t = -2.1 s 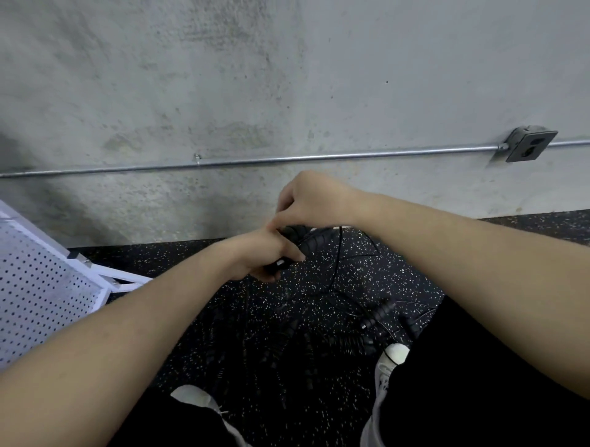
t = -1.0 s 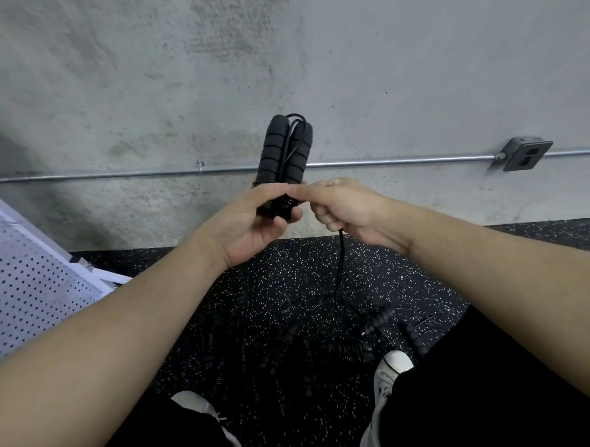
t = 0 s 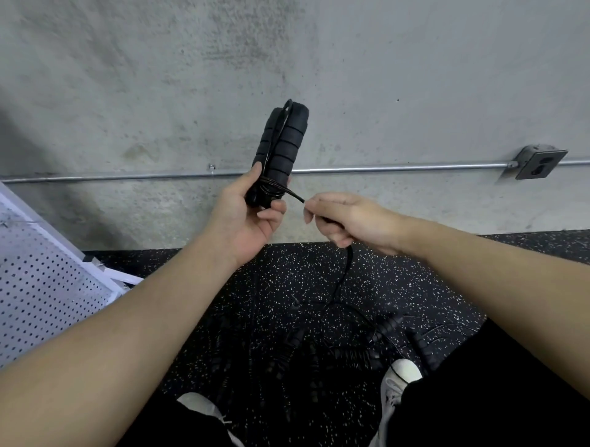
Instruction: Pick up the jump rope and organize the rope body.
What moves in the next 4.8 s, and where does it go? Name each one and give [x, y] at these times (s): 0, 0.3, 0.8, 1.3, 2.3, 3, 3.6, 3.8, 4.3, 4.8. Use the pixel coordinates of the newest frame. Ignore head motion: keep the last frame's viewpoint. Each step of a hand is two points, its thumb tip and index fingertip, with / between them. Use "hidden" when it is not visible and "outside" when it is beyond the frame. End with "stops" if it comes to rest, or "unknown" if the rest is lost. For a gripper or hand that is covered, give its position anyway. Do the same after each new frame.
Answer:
black jump rope with foam handles: [278, 155] [287, 148] [352, 263] [332, 270] [310, 177] [293, 167] [320, 184] [333, 225] [325, 267] [311, 238]
left hand: [266, 170]/[288, 179] [267, 165]/[295, 171] [336, 242]/[324, 246] [331, 253]/[326, 236] [302, 206]/[316, 196] [276, 171]/[290, 182] [289, 187]/[314, 198] [307, 217]/[315, 231] [329, 262]/[335, 242] [314, 223]/[314, 211]
right hand: [308, 206]/[307, 226] [317, 214]/[319, 232] [334, 239]/[338, 241] [304, 229]/[316, 227] [304, 196]/[322, 209] [312, 195]/[313, 209] [315, 225]/[342, 233] [351, 224]/[369, 235] [316, 226]/[315, 225] [309, 208]/[322, 214]

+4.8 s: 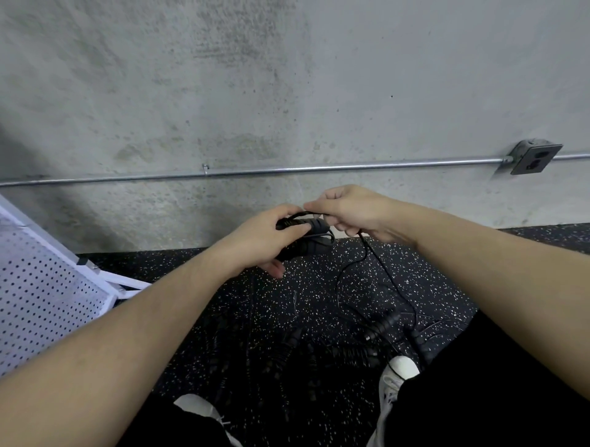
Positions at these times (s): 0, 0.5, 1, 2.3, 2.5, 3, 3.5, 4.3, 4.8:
black jump rope with foam handles: [304, 238] [292, 214] [279, 184] [269, 166] [281, 179] [313, 246] [316, 254] [295, 217] [295, 188]
left hand: [307, 223]/[307, 211] [293, 190]/[299, 191] [260, 177]/[278, 188] [253, 165]/[264, 182] [265, 173]/[273, 190] [304, 229]/[300, 232] [316, 238]/[321, 224] [300, 201]/[291, 206] [291, 186]/[302, 196]
right hand: [302, 208]/[315, 214] [298, 191]/[296, 191] [282, 188]/[281, 213] [317, 212]/[314, 236] [309, 224]/[322, 247] [308, 221]/[316, 227] [306, 219]/[318, 222] [304, 197]/[309, 221] [308, 191]/[313, 212]

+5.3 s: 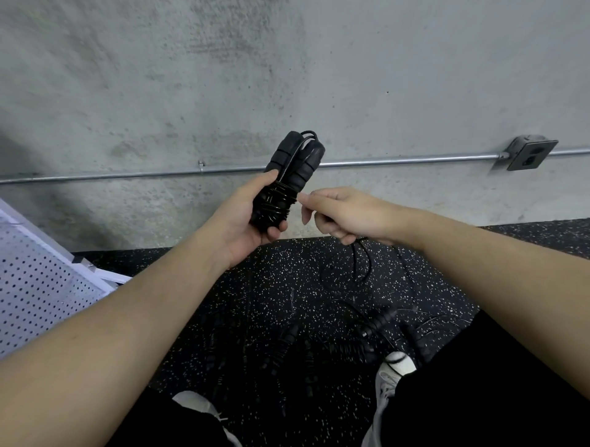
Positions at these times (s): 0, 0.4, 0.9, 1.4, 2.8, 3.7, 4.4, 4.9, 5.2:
black jump rope with foam handles: [287, 182] [273, 174] [302, 226] [316, 259] [289, 212] [274, 175] [305, 237] [307, 251] [291, 224]
left hand: [281, 174]/[291, 191] [265, 167]/[283, 183] [295, 218]/[300, 217] [317, 264]/[316, 242] [294, 190]/[298, 189] [260, 159]/[286, 175] [304, 228]/[310, 223] [312, 260]/[315, 219] [295, 223]/[292, 210]
right hand: [299, 195]/[305, 222] [305, 194]/[309, 219] [326, 222]/[342, 226] [300, 235]/[325, 232] [310, 187]/[308, 212] [309, 195]/[322, 223] [332, 224]/[340, 226] [312, 232]/[319, 240] [309, 212]/[312, 230]

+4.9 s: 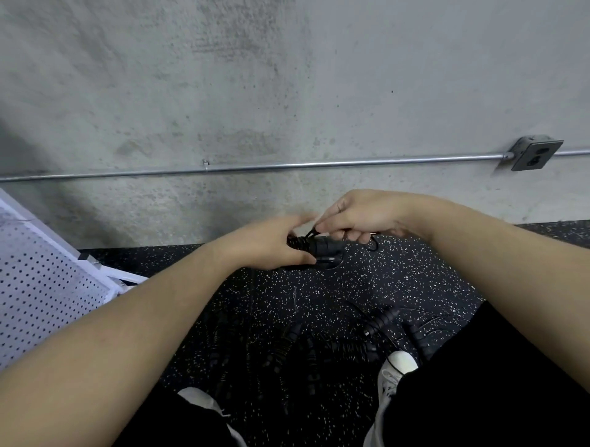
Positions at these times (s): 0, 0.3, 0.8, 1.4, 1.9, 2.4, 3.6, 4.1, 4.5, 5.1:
black jump rope with foam handles: [312, 249] [295, 222] [295, 213] [295, 202] [284, 197] [306, 240] [297, 236] [303, 232] [307, 227] [303, 227]
left hand: [317, 258]/[319, 218] [300, 222]/[297, 209] [298, 200]/[288, 201] [291, 176]/[312, 197] [278, 174]/[301, 189] [322, 226]/[326, 221] [311, 204]/[313, 180] [309, 207]/[321, 178] [324, 202]/[327, 180] [314, 197]/[328, 178]
right hand: [317, 230]/[323, 238] [313, 210]/[317, 228] [317, 204]/[318, 224] [326, 203]/[334, 227] [340, 199]/[349, 218] [343, 224]/[358, 222] [322, 193]/[303, 187] [324, 187]/[332, 183] [327, 196]/[330, 191] [327, 195]/[325, 183]

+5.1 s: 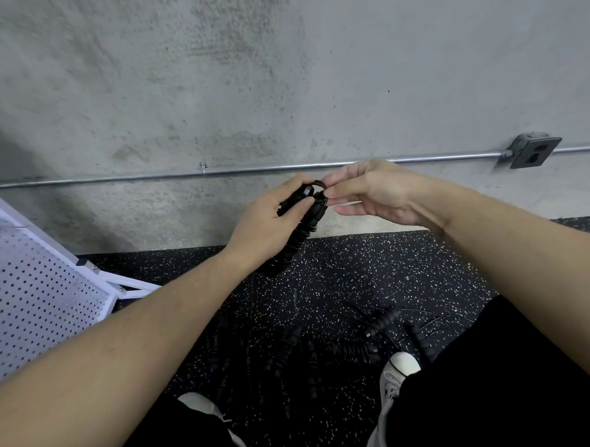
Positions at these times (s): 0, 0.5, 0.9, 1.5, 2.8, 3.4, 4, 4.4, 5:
black jump rope with foam handles: [300, 229] [302, 233] [310, 224] [304, 222] [306, 232] [289, 257] [280, 301] [291, 307] [277, 316]
left hand: [310, 199]/[324, 179] [312, 206]/[323, 184] [316, 200]/[327, 176] [309, 190]/[313, 176] [312, 247]/[303, 195] [307, 269]/[286, 246] [292, 301]/[274, 285] [302, 300]/[293, 285] [382, 315]/[379, 311]
right hand: [324, 196]/[321, 184] [331, 202]/[319, 195] [327, 193]/[335, 183] [317, 188]/[317, 176] [325, 196]/[324, 182] [319, 232]/[313, 224] [311, 277]/[306, 275] [331, 279]/[326, 278] [405, 315]/[405, 313]

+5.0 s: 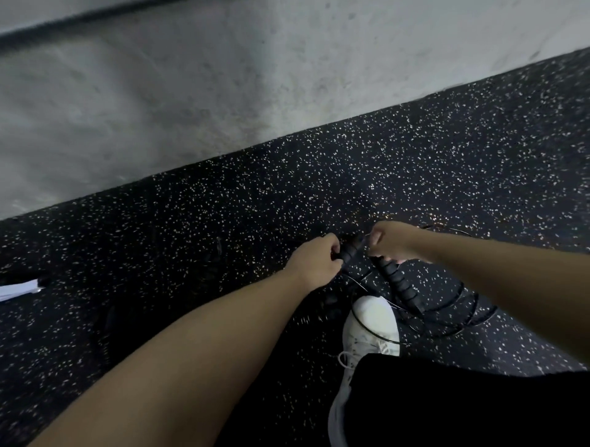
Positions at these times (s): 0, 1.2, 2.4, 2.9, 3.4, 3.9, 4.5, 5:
black jump rope with foam handles: [378, 267] [348, 218] [333, 149] [114, 214] hidden hidden outside outside
left hand: [340, 257]/[336, 250] [314, 186]/[316, 179] [340, 97]/[364, 117] [234, 169]/[270, 111] unknown
right hand: [371, 250]/[371, 247] [375, 210]/[370, 189] [359, 180]/[357, 184] [285, 149]/outside unknown

